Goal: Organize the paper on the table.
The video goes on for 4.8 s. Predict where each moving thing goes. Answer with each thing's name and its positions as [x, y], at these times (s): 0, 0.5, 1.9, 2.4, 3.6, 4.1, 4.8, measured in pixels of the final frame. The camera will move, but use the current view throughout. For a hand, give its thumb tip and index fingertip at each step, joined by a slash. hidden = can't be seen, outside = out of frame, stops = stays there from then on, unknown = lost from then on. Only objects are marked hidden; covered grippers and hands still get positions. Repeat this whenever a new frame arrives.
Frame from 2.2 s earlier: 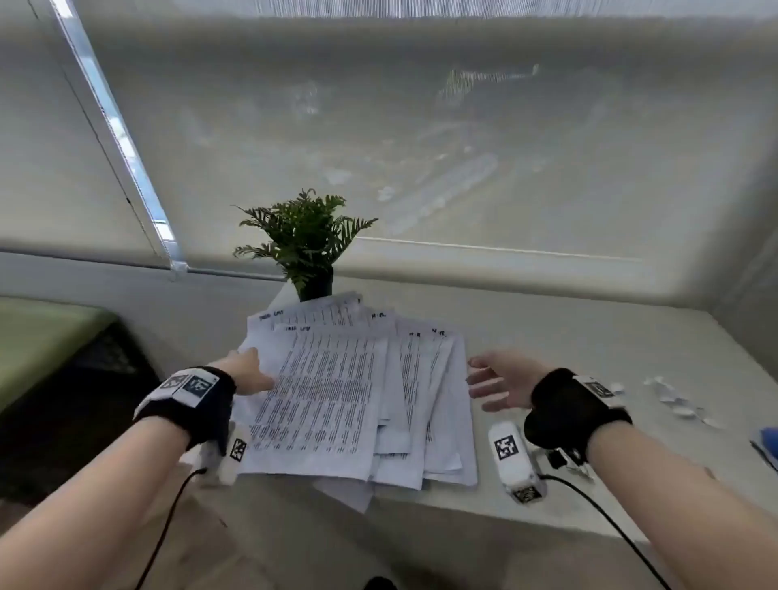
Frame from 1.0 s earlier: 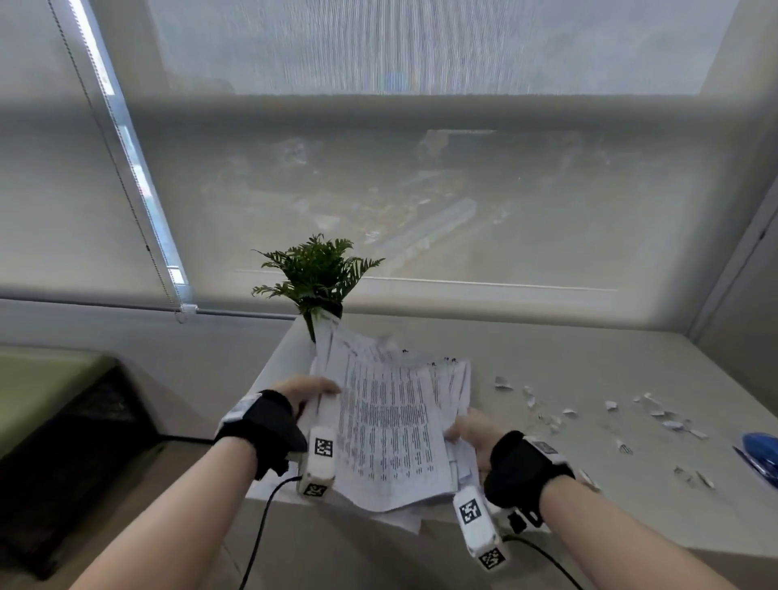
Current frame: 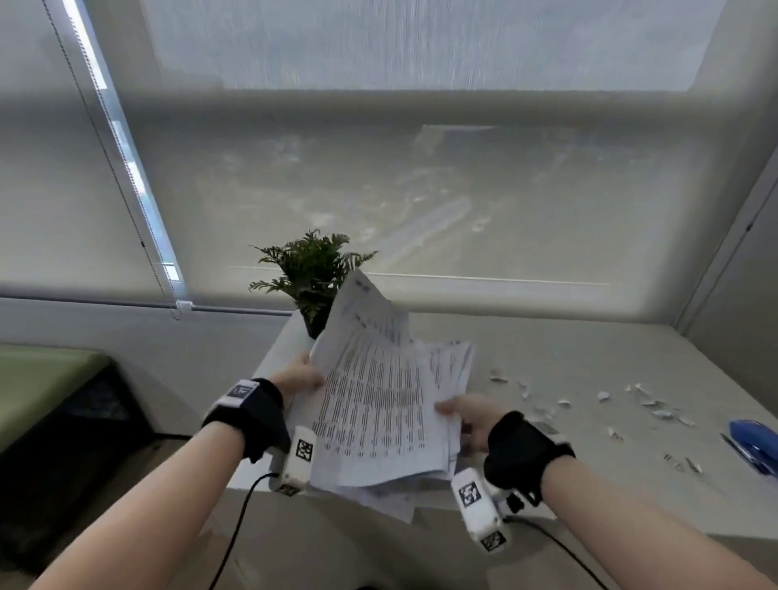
stack of printed papers: [383, 399] [376, 405] [404, 329] [396, 333] [423, 362] [425, 365] [440, 356]
left hand: [322, 385]/[328, 369] [327, 393]/[324, 371] [358, 297]/[335, 288] [342, 288]/[344, 288] [352, 268]/[340, 286] [369, 278]/[357, 306] [431, 311]/[435, 296]
right hand: [436, 409]/[433, 407] [420, 421]/[423, 418] [446, 302]/[447, 290] [464, 270]/[493, 202] [483, 314]/[504, 266] [470, 315]/[461, 290] [501, 331]/[521, 274]

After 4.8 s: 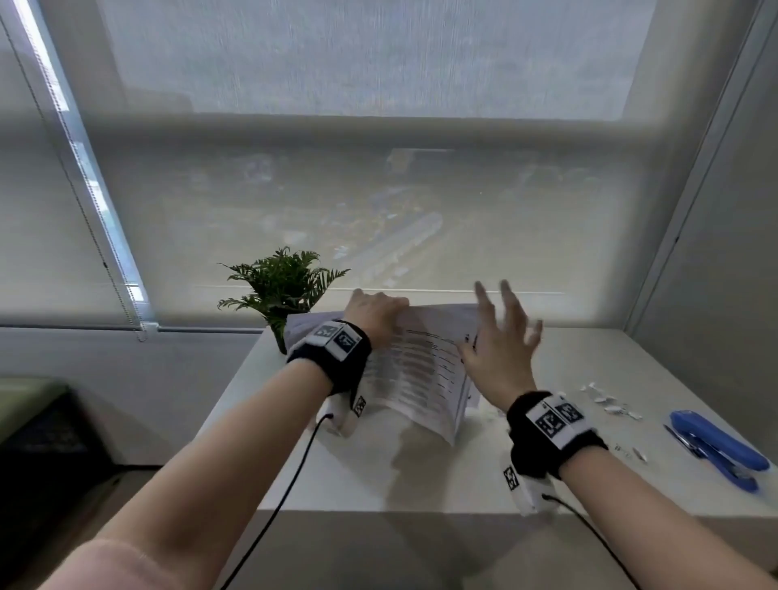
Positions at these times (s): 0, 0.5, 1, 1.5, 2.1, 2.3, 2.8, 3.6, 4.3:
stack of printed papers: [407, 365] [389, 314] [388, 348] [386, 354] [388, 348] [392, 343] [393, 349] [395, 347] [440, 429]
left hand: [396, 321]/[400, 308] [348, 298]/[344, 279] [345, 348]/[328, 331] [342, 349]/[339, 345] [346, 331]/[331, 324] [331, 283]/[318, 275] [336, 308]/[340, 304] [338, 312]/[335, 303] [389, 349]/[391, 358]
right hand: [460, 337]/[476, 284] [430, 324]/[427, 315] [424, 328]/[443, 311] [448, 285]/[434, 277] [439, 303]/[450, 283] [437, 288]/[433, 278] [438, 314]/[444, 304] [437, 330]/[432, 322] [475, 366]/[479, 381]

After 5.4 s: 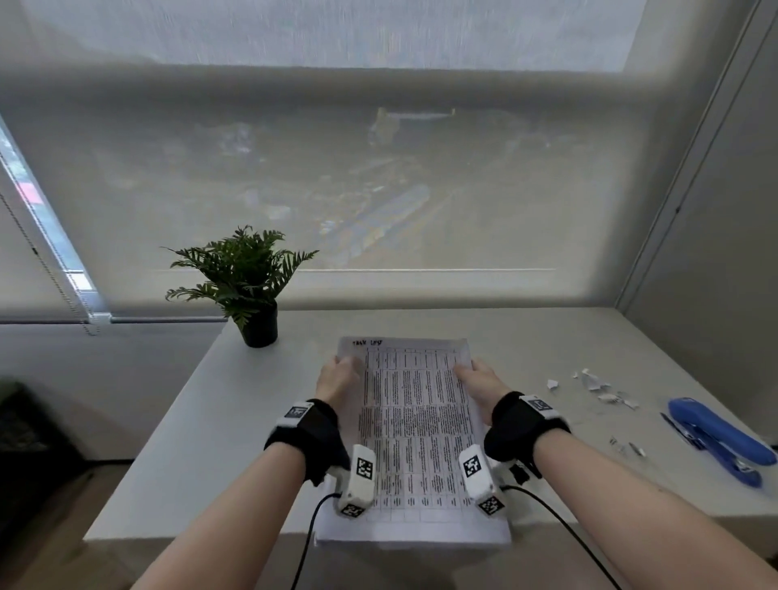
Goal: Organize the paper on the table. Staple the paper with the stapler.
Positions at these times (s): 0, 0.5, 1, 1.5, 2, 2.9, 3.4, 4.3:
stack of printed papers: [411, 432] [401, 430] [406, 426] [422, 432] [426, 439] [439, 440] [431, 439] [386, 398]
blue stapler: [717, 437] [687, 417] [658, 398] [420, 302] [383, 309] [362, 301] [359, 299] [464, 426]
left hand: [345, 364]/[350, 361] [359, 367]/[362, 363] [358, 365]/[366, 363] [361, 358]/[366, 360] [360, 354]/[362, 360] [373, 345]/[367, 340] [372, 336]/[369, 334] [316, 355]/[322, 356]
right hand: [448, 367]/[448, 370] [669, 397]/[680, 375] [651, 381]/[654, 402] [421, 297]/[422, 290] [367, 291]/[396, 293] [340, 264]/[359, 291] [335, 266]/[350, 289] [425, 395]/[439, 408]

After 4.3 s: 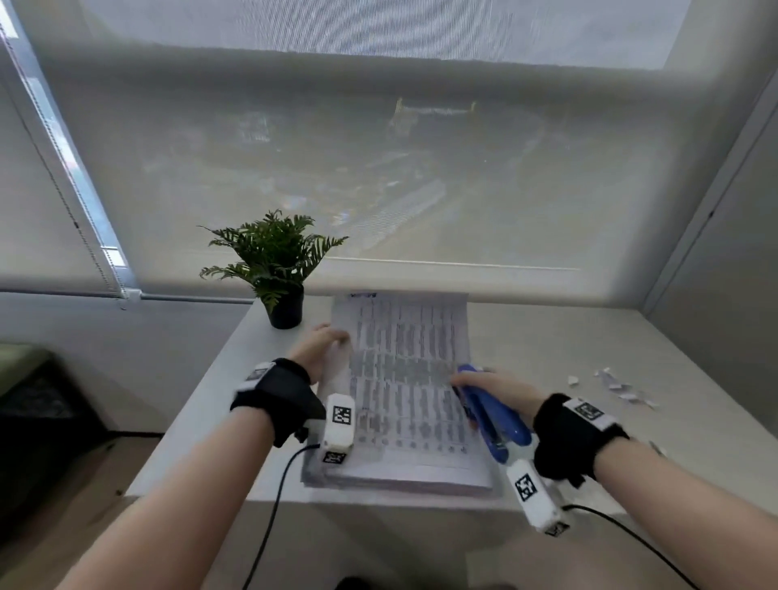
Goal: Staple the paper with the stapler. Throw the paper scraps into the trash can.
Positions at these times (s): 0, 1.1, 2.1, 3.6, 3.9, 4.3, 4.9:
stack of printed papers: [401, 387] [280, 400] [254, 390] stops
blue stapler: [491, 411] [507, 391] [712, 432] [720, 443] stops
bunch of paper scraps: [615, 391] [615, 391] [615, 391] [544, 398] [540, 404] [551, 404] [542, 404]
left hand: [344, 338]/[350, 338] [227, 394]/[210, 376] [511, 411]/[490, 404] [522, 394]/[514, 372] [515, 348]/[495, 332] [548, 397]/[522, 388] [549, 344]/[532, 329]
right hand: [450, 381]/[464, 394] [487, 379]/[489, 378] [718, 425]/[728, 429] [536, 378]/[540, 388] [609, 365]/[616, 357] [576, 371]/[585, 361] [620, 384]/[629, 373]

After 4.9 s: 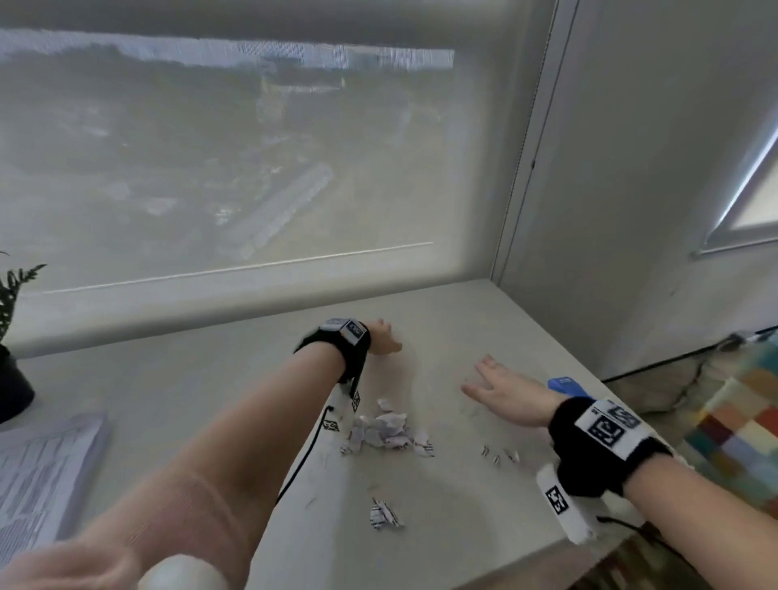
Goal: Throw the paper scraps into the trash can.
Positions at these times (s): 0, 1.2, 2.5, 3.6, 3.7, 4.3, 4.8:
bunch of paper scraps: [387, 432] [374, 452] [364, 439] [371, 434] [368, 438] [398, 426] [464, 429]
left hand: [395, 346]/[378, 328] [303, 434]/[301, 396] [283, 445]/[303, 445] [370, 465]/[364, 407] [364, 445]/[368, 419] [340, 440]/[347, 431] [362, 453]/[361, 458]
right hand: [464, 387]/[477, 365] [409, 476]/[446, 435] [393, 439]/[394, 431] [362, 479]/[370, 429] [366, 461]/[373, 445] [399, 434]/[402, 432] [462, 441]/[470, 443]

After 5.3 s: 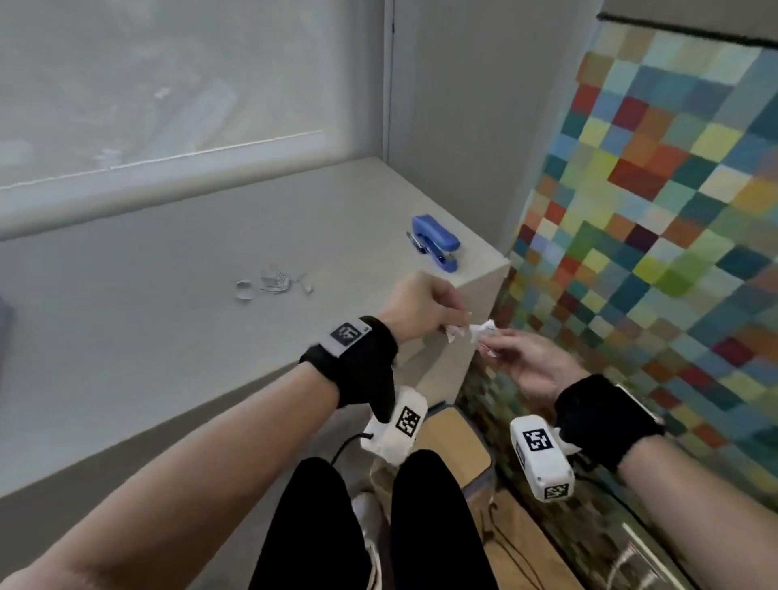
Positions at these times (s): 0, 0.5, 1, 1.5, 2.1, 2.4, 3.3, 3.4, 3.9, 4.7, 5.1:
bunch of paper scraps: [472, 331] [458, 426] hidden hidden hidden hidden hidden hidden hidden hidden hidden
bunch of paper scraps: [274, 285] [274, 285] [274, 285] [274, 285] [274, 285] [274, 285] [267, 294] [255, 293] [265, 300] [245, 291] [257, 292]
tan trash can swing lid: [450, 446] [450, 446] [457, 435] [457, 438] [430, 436] stops
left hand: [465, 318]/[459, 320] [435, 411]/[440, 396] [426, 436]/[422, 438] [432, 439]/[431, 446] [462, 406]/[454, 413] [391, 290]/[390, 297] [206, 305]/[171, 296] [218, 302]/[193, 294] [208, 293]/[221, 279] [175, 291]/[191, 288] [199, 305]/[193, 294]
right hand: [481, 339]/[478, 335] [462, 437]/[469, 429] [436, 446]/[434, 447] [439, 457]/[437, 457] [459, 387]/[460, 399] [431, 273]/[418, 274] [270, 279]/[269, 274] [268, 294]/[261, 292] [292, 310]/[283, 305] [247, 300]/[237, 296] [260, 285]/[249, 289]

